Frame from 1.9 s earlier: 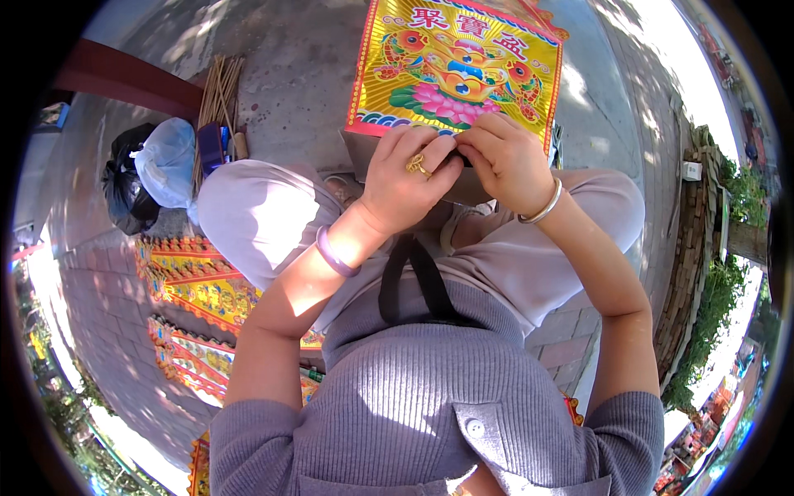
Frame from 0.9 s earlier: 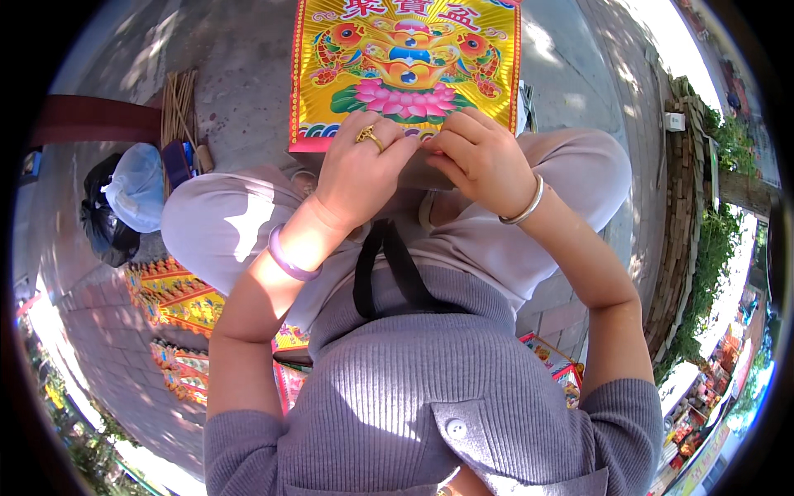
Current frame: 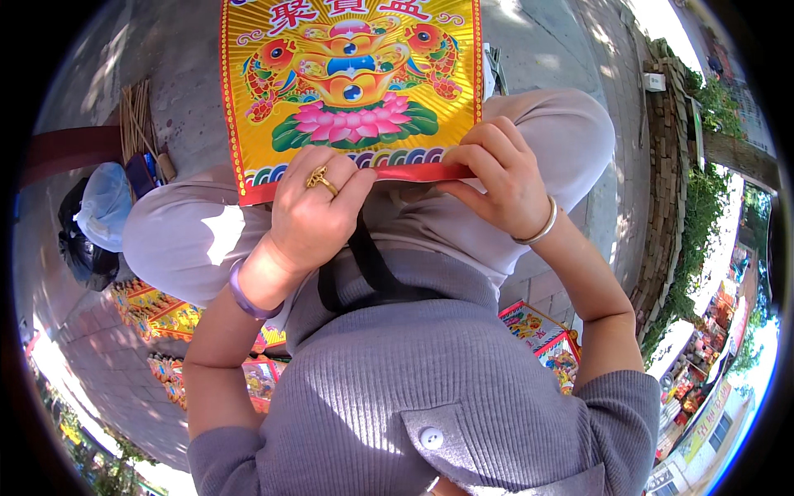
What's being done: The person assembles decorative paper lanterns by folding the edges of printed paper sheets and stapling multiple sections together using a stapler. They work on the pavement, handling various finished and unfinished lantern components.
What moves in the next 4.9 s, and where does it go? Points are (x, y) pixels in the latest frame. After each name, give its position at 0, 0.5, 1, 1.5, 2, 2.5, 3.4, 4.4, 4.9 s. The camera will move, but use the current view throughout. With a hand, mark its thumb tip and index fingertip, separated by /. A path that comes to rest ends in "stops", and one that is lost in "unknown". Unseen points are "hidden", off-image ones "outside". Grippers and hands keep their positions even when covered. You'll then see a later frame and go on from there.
gold paper lantern: (352, 81) (350, 84) (354, 85) (354, 92) (348, 95) (349, 95) (345, 92) (366, 36) (368, 25)
left hand: (356, 188)/(363, 176) (350, 193)/(360, 178) (359, 197)/(366, 183) (360, 199)/(369, 187) (358, 205)/(364, 187) (341, 209)/(346, 189) (341, 212)/(349, 192) (327, 204)/(344, 189) (321, 198)/(344, 195)
right hand: (454, 188)/(453, 162) (454, 180)/(454, 167) (412, 192)/(409, 177) (421, 195)/(414, 182) (408, 198)/(401, 185) (407, 194)/(407, 187) (404, 192)/(402, 186) (397, 214)/(399, 195) (507, 96)/(525, 63)

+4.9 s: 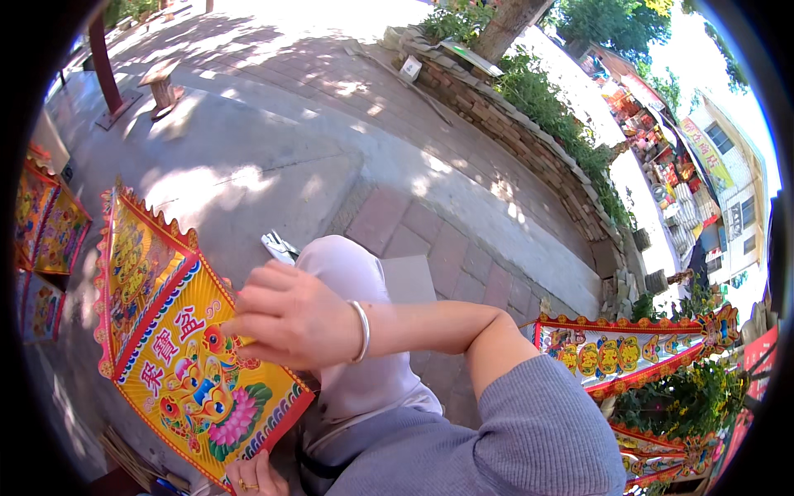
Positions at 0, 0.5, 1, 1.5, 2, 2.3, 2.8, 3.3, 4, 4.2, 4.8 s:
gold paper lantern: (186, 347) (185, 340) (182, 351) (199, 383) (203, 394) (204, 397) (206, 399) (211, 399) (212, 390) stops
white stapler: (280, 248) (280, 248) (297, 204) (278, 406) (322, 461) (315, 465) (313, 466) (346, 438) (366, 389) (374, 392) (380, 399)
left hand: (263, 457)/(269, 449) (263, 464)/(269, 453) (269, 459)/(270, 451) (273, 456)/(268, 445) (278, 454)/(270, 455) (278, 453)/(270, 453) (275, 452)/(269, 447) (281, 448)/(272, 440) (306, 412)/(301, 403) stops
right hand: (260, 350)/(244, 326) (307, 267)/(317, 250) (310, 215)/(308, 224) (320, 416)/(318, 401) (331, 480)/(362, 472) (315, 482)/(352, 474) (304, 480)/(342, 474) (367, 447)/(388, 436) (373, 397)/(379, 398) (381, 406)/(383, 404) (390, 414)/(404, 415)

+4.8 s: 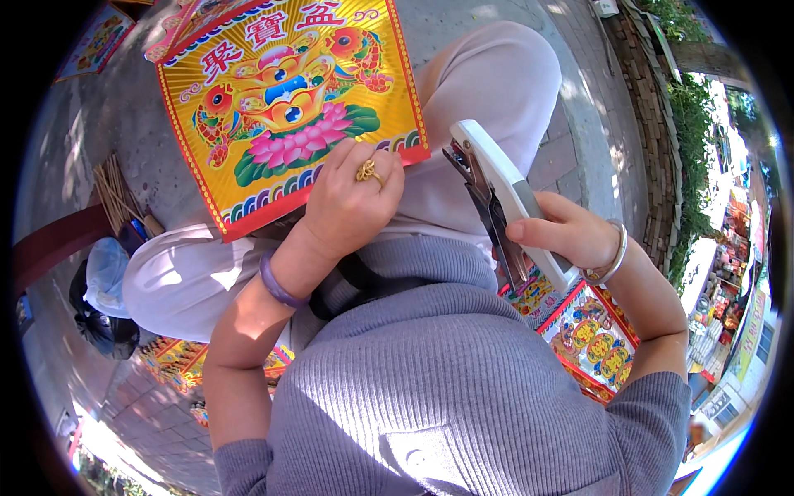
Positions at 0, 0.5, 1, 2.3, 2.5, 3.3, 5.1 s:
gold paper lantern: (288, 92) (287, 94) (288, 99) (286, 101) (284, 101) (279, 107) (266, 35)
white stapler: (509, 205) (482, 219) (462, 215) (486, 199) (486, 199) (487, 197) (304, 252)
left hand: (388, 175)/(394, 160) (391, 175)/(400, 155) (398, 179)/(394, 179) (243, 240)/(233, 238) (241, 239)/(232, 235) (242, 242)/(239, 243) (246, 245)/(242, 248)
right hand: (507, 229)/(503, 245) (477, 253)/(481, 254) (448, 242)/(462, 249) (484, 212)/(486, 216) (484, 208)/(484, 216) (486, 204)/(480, 215) (284, 282)/(324, 281)

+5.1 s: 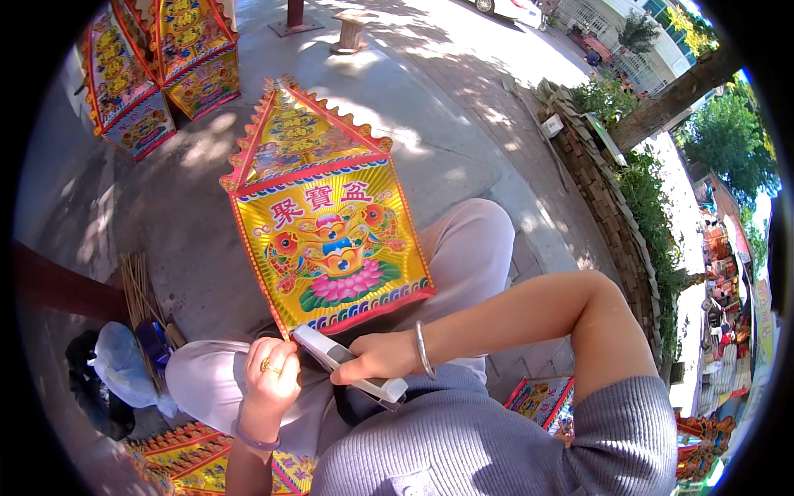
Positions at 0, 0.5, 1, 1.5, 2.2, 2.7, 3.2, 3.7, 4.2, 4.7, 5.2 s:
gold paper lantern: (325, 211) (318, 210) (342, 143) (324, 89) (296, 102) (288, 123) (269, 127) (258, 113) (255, 131) (301, 156) (298, 154)
white stapler: (345, 363) (339, 362) (309, 323) (324, 282) (398, 279) (501, 193) (441, 285) hidden hidden hidden hidden
left hand: (297, 356)/(296, 357) (230, 190)/(225, 197) (267, 70)/(255, 78) (211, 200)/(206, 199) (213, 233)/(212, 233) (210, 247)/(208, 251) (203, 248)/(197, 244) (208, 255)/(210, 250) (194, 241)/(191, 230) (344, 300)/(326, 298) (283, 278)/(279, 284)
right hand: (333, 380)/(356, 388) (327, 375)/(341, 380) (315, 346)/(319, 341) (316, 296)/(317, 290) (420, 306)/(405, 286) (488, 200)/(483, 208) (433, 294)/(439, 298) (451, 208)/(453, 180) (393, 223)/(390, 195) (412, 153)/(410, 144) (416, 166)/(416, 163)

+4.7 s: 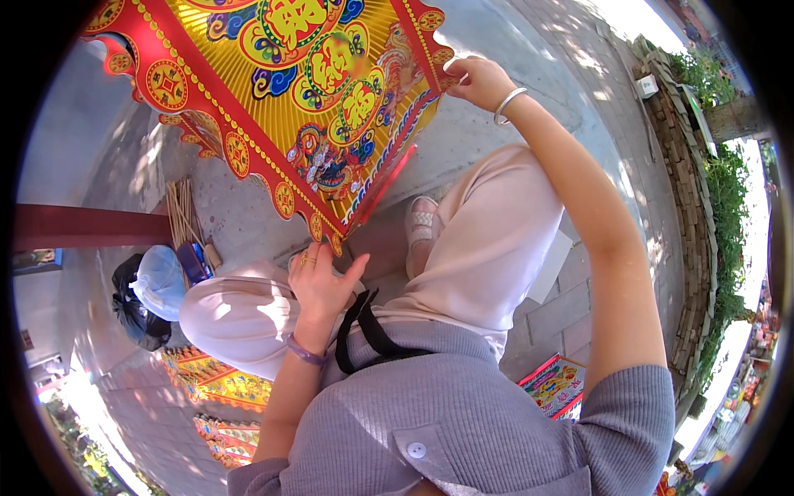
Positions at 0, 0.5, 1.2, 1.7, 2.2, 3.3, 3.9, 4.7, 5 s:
gold paper lantern: (304, 99) (297, 99) (288, 119) (251, 92) (371, 51) outside outside outside outside
left hand: (351, 255)/(330, 251) (287, 229)/(284, 235) (360, 188)/(356, 182) (308, 195)/(304, 194) (332, 195)/(317, 181) (256, 23)/(249, 15) (351, 95)/(336, 96) (362, 73)/(382, 74) (355, 108)/(349, 100)
right hand: (449, 88)/(448, 76) (452, 104)/(454, 99) (415, 162)/(422, 155) (392, 187)/(398, 180) (479, 72)/(483, 70) (408, 124)/(421, 114) (517, 46)/(519, 50) (414, 90)/(428, 87) (415, 54)/(420, 55)

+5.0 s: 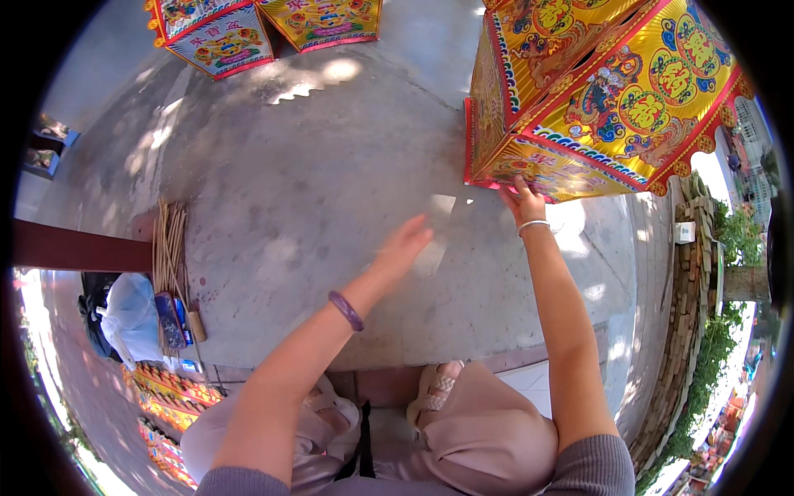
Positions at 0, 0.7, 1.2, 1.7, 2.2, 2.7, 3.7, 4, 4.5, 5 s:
gold paper lantern: (595, 99) (576, 79) outside stops
silver printed lantern panel: (167, 456) (167, 456) (167, 456) (167, 456) (167, 456) outside (230, 472) (228, 414) (235, 418) (210, 391)
silver printed lantern panel: hidden hidden hidden hidden hidden hidden outside outside (257, 492) outside
left hand: (428, 242)/(421, 215) (390, 294)/(388, 237) (356, 309)/(360, 291) (260, 463)/(250, 457) (306, 494)/(298, 490) outside outside outside (321, 490)/(317, 486) outside
right hand: (516, 176)/(517, 175) (531, 137)/(540, 139) (637, 262)/(604, 231) (356, 495)/(347, 457) (415, 355)/(412, 335) (432, 348)/(428, 324) (240, 473)/(234, 458) (220, 443)/(215, 433) (206, 479)/(200, 465) outside/(154, 491)

